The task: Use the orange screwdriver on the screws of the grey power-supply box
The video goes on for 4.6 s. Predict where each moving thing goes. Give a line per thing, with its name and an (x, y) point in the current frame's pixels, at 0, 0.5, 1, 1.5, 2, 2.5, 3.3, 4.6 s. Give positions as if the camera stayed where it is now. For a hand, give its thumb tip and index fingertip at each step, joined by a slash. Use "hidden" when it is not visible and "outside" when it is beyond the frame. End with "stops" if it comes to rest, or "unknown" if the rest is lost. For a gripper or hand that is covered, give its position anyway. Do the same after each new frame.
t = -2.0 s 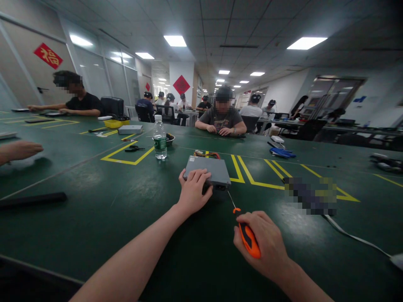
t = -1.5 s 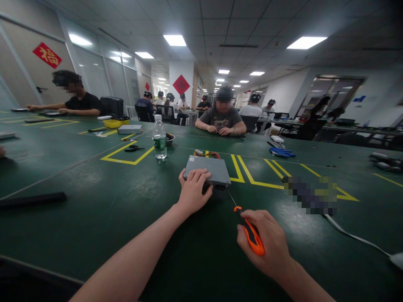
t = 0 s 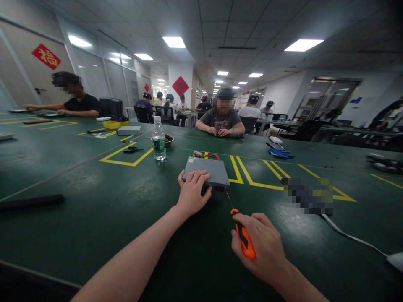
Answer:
orange and black screwdriver: (241, 228) (244, 227) (229, 226) stops
right hand: (237, 232)/(233, 221) (240, 232)/(236, 221) (228, 232)/(224, 225) (226, 233)/(219, 229) (224, 235)/(219, 231) (224, 233)/(223, 223) (227, 232)/(223, 230) (226, 229)/(221, 223)

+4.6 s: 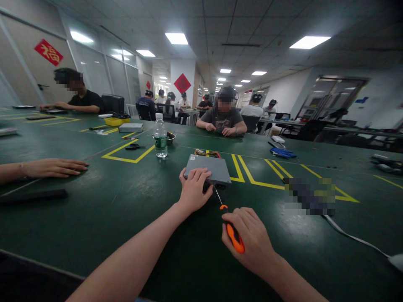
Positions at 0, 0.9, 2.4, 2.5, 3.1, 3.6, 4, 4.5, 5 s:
orange and black screwdriver: (228, 224) (227, 223) (237, 226) (237, 226) (240, 224) (246, 222) (240, 225) (243, 231) (246, 229)
left hand: (211, 187)/(212, 176) (211, 185)/(213, 176) (212, 184)/(212, 176) (212, 185)/(212, 176) (205, 178)/(206, 169) (196, 172)/(189, 165) unknown
right hand: (227, 226)/(222, 220) (222, 230)/(221, 221) (235, 229)/(231, 226) (235, 228)/(231, 224) (238, 231)/(236, 226) (243, 225)/(244, 217) (236, 227)/(234, 222) (238, 233)/(240, 228) (246, 231)/(246, 225)

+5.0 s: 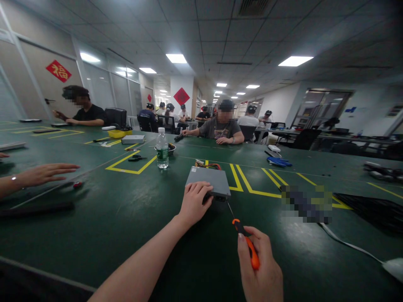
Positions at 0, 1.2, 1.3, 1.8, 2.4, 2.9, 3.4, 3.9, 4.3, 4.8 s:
orange and black screwdriver: (244, 236) (237, 239) (239, 239) (240, 237) (237, 240) (226, 234) (227, 235) (225, 233) (227, 233) (230, 233)
right hand: (243, 237)/(244, 232) (231, 244)/(233, 236) (234, 241)/(235, 234) (234, 239)/(240, 232) (232, 243)/(235, 233) (222, 240)/(224, 229) (225, 240)/(227, 230) (220, 240)/(220, 231) (224, 244)/(222, 240) (230, 241)/(226, 240)

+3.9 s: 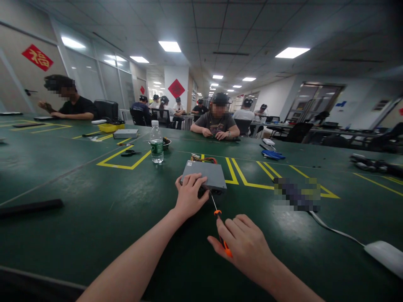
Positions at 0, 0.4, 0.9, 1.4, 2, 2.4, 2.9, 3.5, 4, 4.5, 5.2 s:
right hand: (215, 232)/(215, 224) (219, 236)/(217, 232) (225, 233)/(221, 232) (219, 238)/(216, 235) (219, 235)/(219, 232) (221, 236)/(217, 231) (220, 238)/(217, 234) (221, 236)/(217, 229) (221, 230)/(219, 223) (219, 231)/(217, 217) (222, 229)/(218, 225)

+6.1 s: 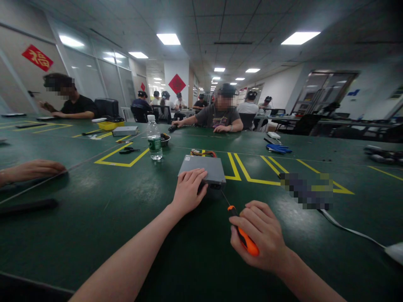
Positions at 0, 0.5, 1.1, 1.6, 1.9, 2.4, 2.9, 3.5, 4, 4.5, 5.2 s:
orange and black screwdriver: (239, 223) (239, 221) (233, 226) (235, 225) (239, 222) (237, 223) (233, 225) (235, 222) (232, 224) (233, 226) (222, 223)
right hand: (234, 226)/(230, 225) (235, 225)/(232, 221) (228, 231)/(228, 231) (232, 228)/(229, 228) (231, 225)/(231, 215) (229, 227)/(230, 222) (228, 229)/(227, 227) (228, 226)/(227, 217) (228, 228)/(225, 225) (228, 229)/(225, 224) (219, 226)/(215, 220)

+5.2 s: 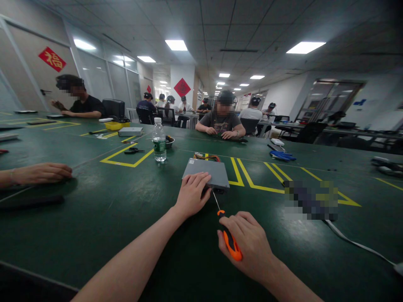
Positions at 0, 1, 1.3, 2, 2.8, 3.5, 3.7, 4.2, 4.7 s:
right hand: (223, 232)/(218, 224) (224, 232)/(220, 226) (223, 231)/(219, 225) (220, 236)/(217, 219) (225, 233)/(220, 232) (222, 235)/(219, 228) (227, 229)/(223, 217) stops

